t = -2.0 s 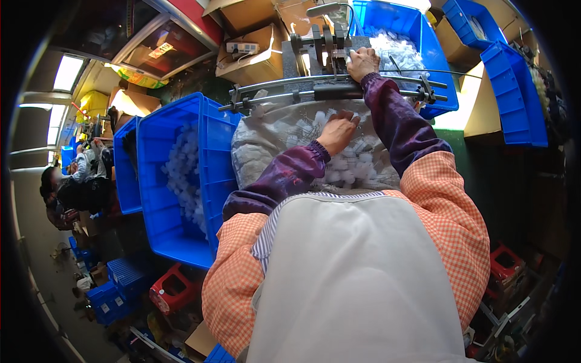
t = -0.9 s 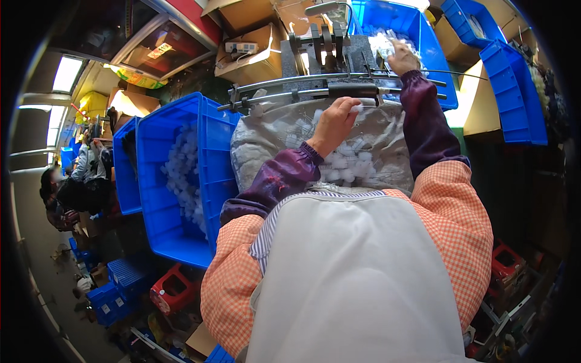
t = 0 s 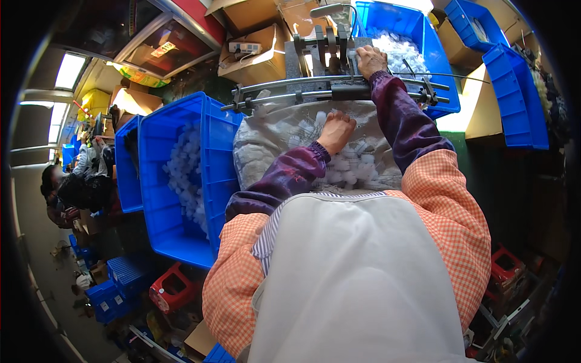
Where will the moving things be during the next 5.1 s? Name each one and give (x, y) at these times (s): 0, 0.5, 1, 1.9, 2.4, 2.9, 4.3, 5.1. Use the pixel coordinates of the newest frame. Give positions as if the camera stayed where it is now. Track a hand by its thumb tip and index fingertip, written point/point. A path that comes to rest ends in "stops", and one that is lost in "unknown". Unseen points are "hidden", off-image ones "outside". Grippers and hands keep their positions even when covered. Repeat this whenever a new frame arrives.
small white wire-stem brush: (353, 58) (355, 55) (339, 58) hidden hidden hidden hidden hidden
small white wire-stem brush: hidden hidden hidden (369, 68) (352, 58) (352, 55) hidden hidden
small white wire-stem brush: hidden hidden hidden hidden hidden hidden (364, 103) (352, 56)
left hand: (347, 129)/(351, 126) (350, 127)/(355, 120) (353, 133)/(359, 125) (357, 101)/(358, 96) (353, 128)/(355, 122) (354, 128)/(358, 124) (358, 105)/(357, 99) (335, 130)/(333, 124)
right hand: (357, 57)/(358, 52) (362, 57)/(364, 53) (343, 62)/(347, 57) (377, 77)/(369, 66) (358, 56)/(357, 52) (356, 55)/(356, 51) (389, 62)/(386, 48) (357, 56)/(357, 52)

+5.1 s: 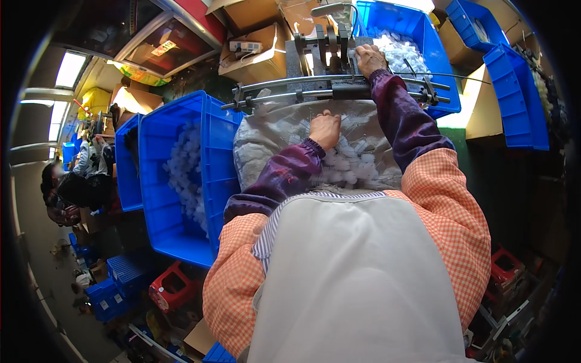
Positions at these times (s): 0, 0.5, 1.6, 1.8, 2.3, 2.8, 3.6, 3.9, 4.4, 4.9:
small white wire-stem brush: (352, 55) (355, 54) (384, 45) hidden hidden hidden hidden hidden hidden hidden
small white wire-stem brush: hidden hidden (359, 105) (366, 104) (357, 56) (352, 54) (351, 53) (352, 53) (356, 54) (341, 57)
left hand: (335, 129)/(334, 123) (339, 127)/(340, 120) (357, 109)/(356, 102) (357, 107)/(354, 99) (346, 122)/(342, 115) (342, 126)/(343, 121) (355, 128)/(354, 124) (349, 130)/(352, 124) (348, 129)/(353, 121) (350, 126)/(351, 117)
right hand: (357, 55)/(357, 51) (364, 58)/(366, 53) (389, 53)/(387, 46) (390, 60)/(388, 52) (362, 57)/(362, 52) (355, 55)/(356, 51) (357, 54)/(357, 51) (354, 54)/(354, 50) (363, 61)/(367, 55) (347, 61)/(350, 55)

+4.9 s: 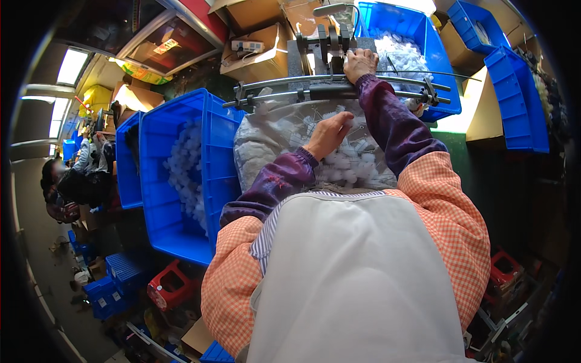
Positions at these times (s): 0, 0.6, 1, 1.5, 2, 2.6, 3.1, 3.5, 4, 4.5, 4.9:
small white wire-stem brush: (342, 57) (391, 47) hidden hidden hidden hidden hidden hidden hidden hidden hidden
small white wire-stem brush: (350, 122) (355, 110) (360, 73) (353, 56) (355, 53) (337, 56) (369, 54) hidden hidden hidden hidden
small white wire-stem brush: hidden hidden hidden hidden hidden (341, 110) (346, 111) (359, 94) (353, 55) stops
left hand: (351, 126)/(351, 116) (351, 115)/(344, 106) (352, 119)/(347, 109) (343, 143)/(345, 137) (337, 137)/(341, 134) (343, 123)/(345, 117) (342, 109)/(342, 103) (351, 97)/(348, 91) (334, 137)/(335, 132) (341, 131)/(341, 123) (342, 130)/(346, 124)
right hand: (349, 62)/(351, 55) (390, 55)/(393, 48) (363, 79)/(360, 75) (358, 56)/(358, 51) (363, 56)/(365, 52) (343, 59)/(348, 56) (375, 57)/(375, 53) (363, 89)/(352, 79) (360, 56)/(357, 52) stops

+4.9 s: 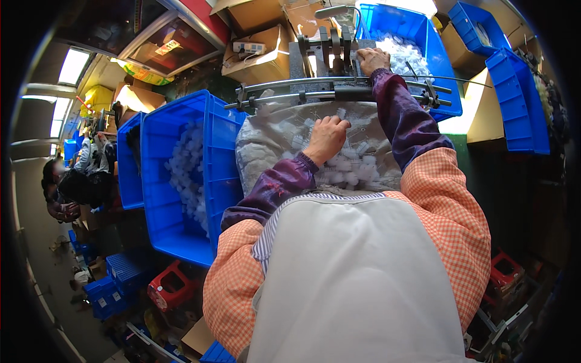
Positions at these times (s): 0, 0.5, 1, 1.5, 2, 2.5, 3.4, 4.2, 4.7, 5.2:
small white wire-stem brush: hidden (347, 126) (349, 115) (367, 74) (356, 57) (355, 56) (357, 56) (361, 56) hidden hidden
small white wire-stem brush: hidden hidden hidden hidden hidden hidden hidden (354, 113) (363, 99) (355, 56)
left hand: (343, 132)/(348, 126) (350, 124)/(354, 116) (345, 116)/(343, 108) (356, 107)/(354, 100) (338, 137)/(341, 132) (339, 134)/(341, 133) (352, 126)/(352, 124) (351, 116)/(348, 112) (357, 104)/(355, 100) (341, 148)/(342, 145)
right hand: (359, 57)/(359, 52) (352, 63)/(355, 58) (366, 62)/(367, 56) (376, 83)/(367, 71) (362, 58)/(360, 55) (357, 56)/(356, 55) (366, 63)/(371, 58) (370, 60)/(371, 56) (370, 97)/(357, 85) (357, 57)/(359, 53)

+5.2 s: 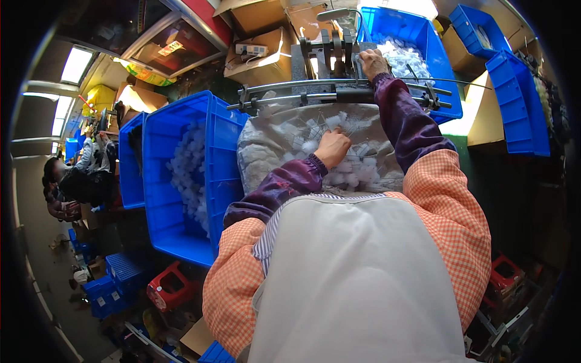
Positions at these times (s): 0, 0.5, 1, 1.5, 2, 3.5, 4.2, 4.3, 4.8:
small white wire-stem brush: (357, 59) (356, 58) (350, 61) (351, 61) (393, 54) hidden hidden hidden hidden
small white wire-stem brush: hidden hidden hidden hidden (350, 120) (358, 59) (358, 57) (360, 59) (340, 61)
left hand: (342, 150)/(343, 147) (344, 136)/(347, 131) (339, 129)/(340, 127) (345, 129)/(348, 124) (355, 123)/(354, 115) (336, 135)/(344, 132) (336, 136)/(349, 124) (337, 136)/(348, 123) (345, 136)/(353, 126)
right hand: (359, 60)/(360, 56) (361, 59)/(360, 55) (355, 67)/(359, 63) (359, 68)/(362, 62) (394, 54)/(398, 52) (363, 62)/(362, 56) (361, 59)/(364, 55) (366, 62)/(369, 56) (345, 66)/(349, 61)

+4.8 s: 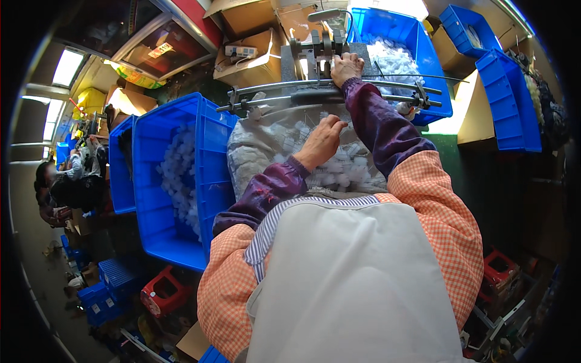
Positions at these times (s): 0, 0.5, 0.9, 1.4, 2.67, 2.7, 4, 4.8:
small white wire-stem brush: (330, 62) (356, 59) hidden hidden hidden hidden hidden hidden
small white wire-stem brush: (344, 127) (340, 119) (349, 99) (347, 60) (339, 59) (337, 60) hidden hidden
left hand: (336, 136)/(344, 126) (336, 121)/(340, 113) (344, 104)/(342, 95) (331, 149)/(330, 149) (321, 143)/(324, 138) (320, 142)/(324, 137) (296, 159)/(284, 153) (304, 156)/(309, 154)
right hand: (335, 66)/(339, 61) (365, 61)/(367, 58) (357, 97)/(348, 87) (352, 59)/(352, 56) (349, 69)/(353, 66) (345, 68)/(350, 64) (357, 139)/(354, 125) (364, 161)/(364, 144)

